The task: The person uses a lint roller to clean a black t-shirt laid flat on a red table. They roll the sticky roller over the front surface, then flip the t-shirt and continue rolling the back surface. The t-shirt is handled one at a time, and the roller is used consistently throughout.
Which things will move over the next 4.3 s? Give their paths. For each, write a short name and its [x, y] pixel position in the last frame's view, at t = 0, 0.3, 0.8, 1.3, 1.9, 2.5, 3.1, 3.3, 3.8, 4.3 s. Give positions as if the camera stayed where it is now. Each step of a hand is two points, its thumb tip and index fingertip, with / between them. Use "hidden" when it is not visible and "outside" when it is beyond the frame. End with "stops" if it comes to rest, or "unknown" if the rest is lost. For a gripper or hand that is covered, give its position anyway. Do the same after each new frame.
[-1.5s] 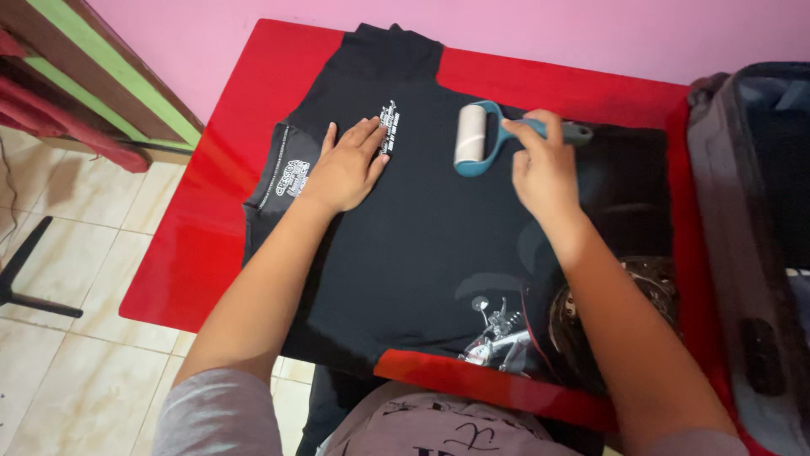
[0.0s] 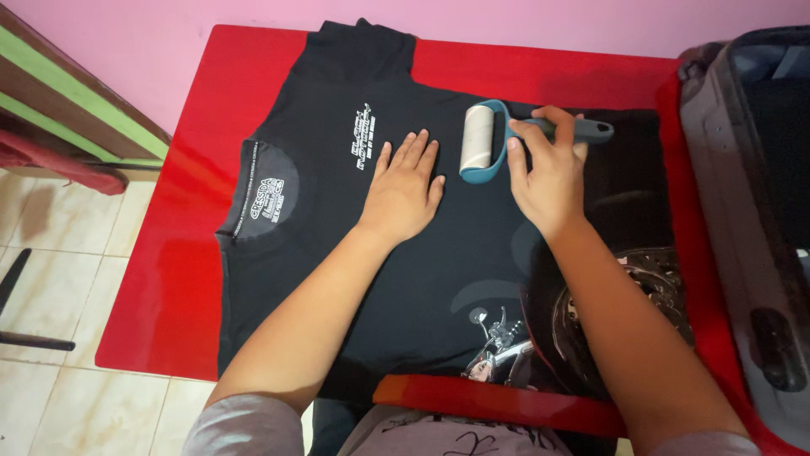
blue lint roller: [502, 137] [503, 137] [506, 139] [535, 140] [588, 145] [684, 168] [633, 167] [633, 167] [591, 163] [572, 171]
left hand: [439, 179]/[432, 141] [440, 180]/[432, 141] [440, 180]/[432, 143] [439, 181]/[431, 144] [463, 212]/[469, 175] stops
right hand: [509, 145]/[511, 128] [510, 144]/[514, 125] [511, 144]/[517, 129] [546, 139]/[554, 131] [589, 138]/[597, 135] [673, 163]/[672, 150] [637, 163]/[643, 150] [632, 165]/[632, 154] [597, 160]/[599, 149] [593, 174]/[589, 150]

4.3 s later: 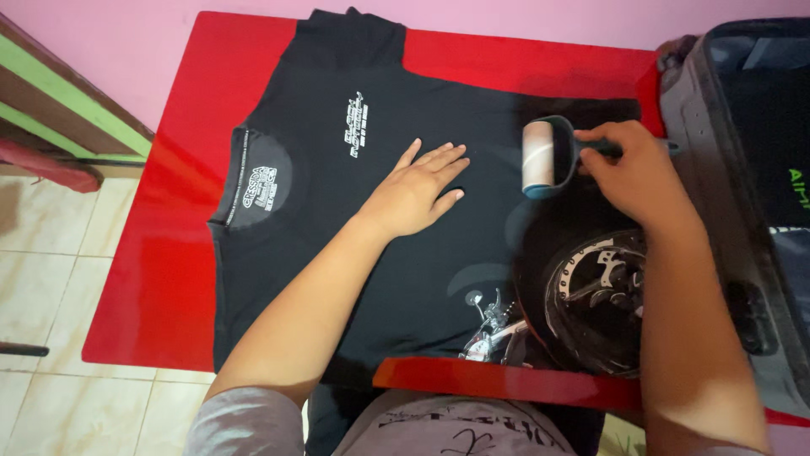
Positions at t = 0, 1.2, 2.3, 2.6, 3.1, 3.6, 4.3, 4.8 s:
blue lint roller: [564, 153] [533, 141] [483, 143] [467, 150] [444, 151] [427, 141] [402, 136] [295, 118]
left hand: [459, 193]/[466, 159] [455, 179]/[449, 139] [429, 166]/[423, 125] [409, 148]/[398, 108] [373, 177]/[361, 134] [302, 180]/[285, 141] [281, 166]/[273, 145] [251, 165]/[247, 160]
right hand: [585, 156]/[580, 132] [542, 132]/[530, 120] [514, 148]/[489, 126] [499, 154]/[481, 134] [477, 170]/[449, 138] [462, 150]/[434, 128] [437, 142]/[409, 122] [338, 121]/[302, 97]

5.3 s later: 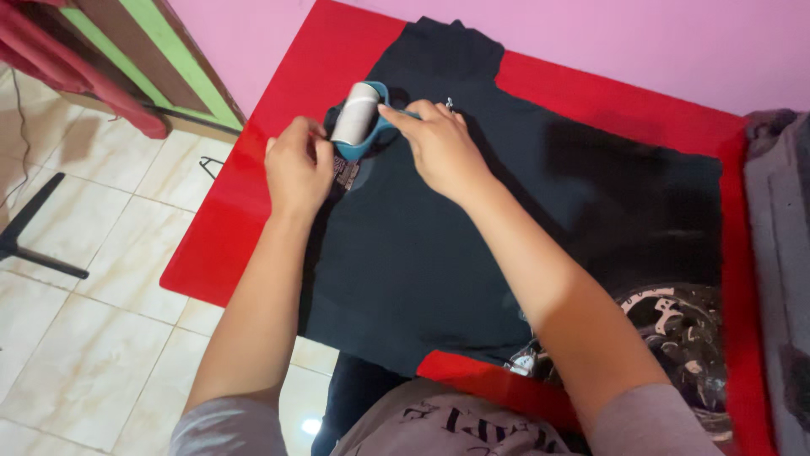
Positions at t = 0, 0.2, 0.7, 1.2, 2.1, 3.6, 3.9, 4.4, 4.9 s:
blue lint roller: [376, 119] [391, 140] [421, 153] [449, 164] [515, 176] [535, 179] [561, 185] [578, 187] [544, 177]
left hand: [319, 138]/[318, 136] [346, 151]/[347, 148] [375, 178]/[380, 147] [391, 203]/[404, 163] [456, 179]/[459, 145] [470, 196]/[477, 162] [470, 196]/[477, 161] [471, 197]/[477, 160] [478, 197]/[492, 163]
right hand: [407, 135]/[383, 113] [423, 149]/[397, 129] [458, 170]/[432, 147] [483, 181]/[457, 159] [524, 188]/[520, 149] [543, 186]/[552, 144] [572, 189]/[582, 153] [585, 187]/[592, 152] [549, 175]/[559, 141]

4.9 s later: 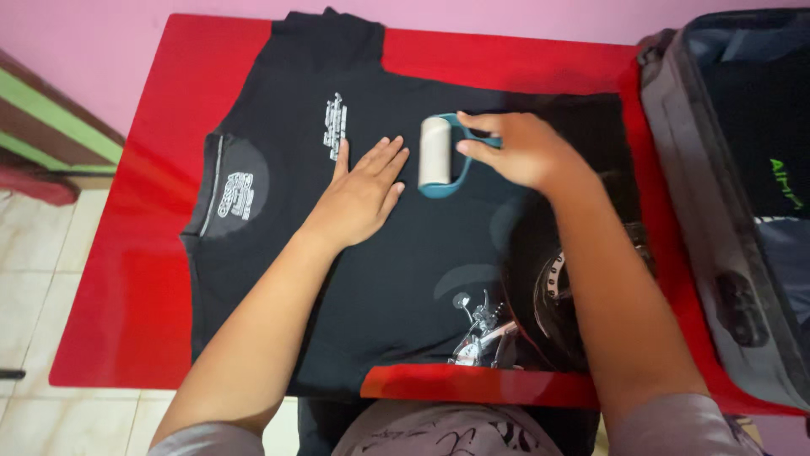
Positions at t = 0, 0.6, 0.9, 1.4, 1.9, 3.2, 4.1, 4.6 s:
blue lint roller: [458, 152] [544, 146] [566, 147] [626, 153] [621, 172] [590, 183] [515, 175] [464, 176]
left hand: [401, 188]/[406, 151] [432, 198]/[435, 160] [432, 199]/[435, 160] [432, 201]/[434, 162] [433, 203]/[436, 165] [430, 206]/[434, 166] [425, 204]/[428, 163] [422, 208]/[412, 150]
right hand: [461, 149]/[463, 113] [536, 141]/[545, 109] [557, 140]/[564, 112] [605, 145]/[614, 120] [612, 173]/[617, 149] [568, 174]/[579, 155] [505, 168]/[517, 146] [467, 174]/[473, 140]

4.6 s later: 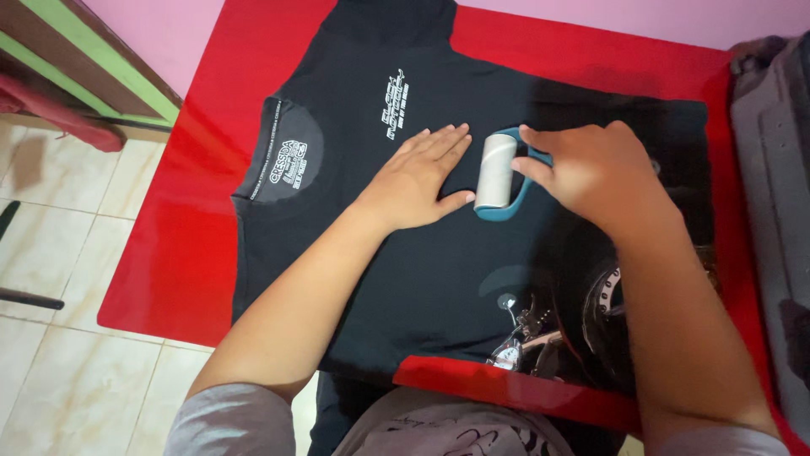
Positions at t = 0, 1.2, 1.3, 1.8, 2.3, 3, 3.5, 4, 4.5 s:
blue lint roller: [519, 171] [496, 173] [481, 170] [490, 166] [493, 163] [486, 151] [480, 145] [454, 136] [445, 131]
left hand: [469, 199]/[466, 136] [412, 153]/[413, 116] [410, 152]/[413, 116] [402, 149]/[401, 110] [373, 135]/[372, 101] stops
right hand: [524, 169]/[535, 133] [488, 167]/[498, 132] [484, 164]/[492, 129] [521, 190]/[494, 135] [514, 182]/[501, 147] [509, 172]/[496, 144] [507, 174]/[490, 136] [485, 163]/[469, 126] [480, 161]/[464, 125]

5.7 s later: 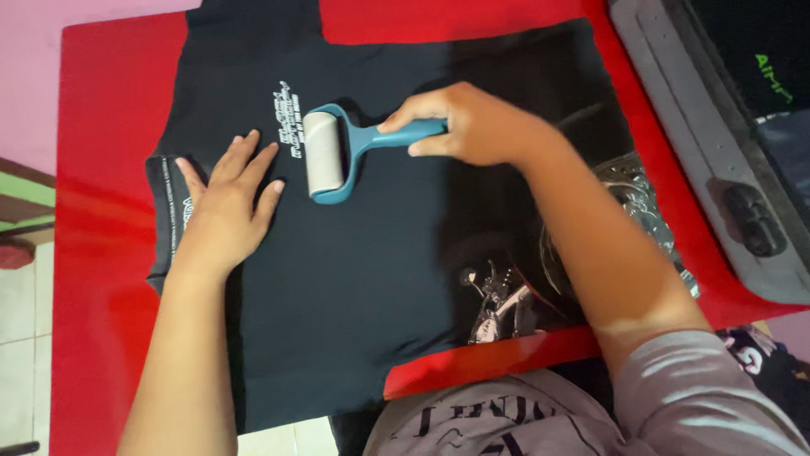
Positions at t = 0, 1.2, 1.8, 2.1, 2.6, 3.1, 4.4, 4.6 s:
blue lint roller: [357, 143] [501, 119] [525, 112] [534, 112] [497, 116] [494, 115] [393, 148] [349, 158]
left hand: [279, 184]/[273, 146] [400, 180]/[388, 136] [404, 177]/[391, 132] [404, 180]/[391, 133] [400, 179]/[388, 134] [386, 175]/[376, 132] [226, 202]/[202, 164] [224, 201]/[204, 165]
right hand: [415, 156]/[388, 131] [552, 106]/[543, 92] [568, 92]/[557, 80] [574, 92]/[564, 79] [536, 97]/[530, 82] [522, 99]/[514, 84] [430, 135]/[416, 124] [395, 151]/[383, 139]

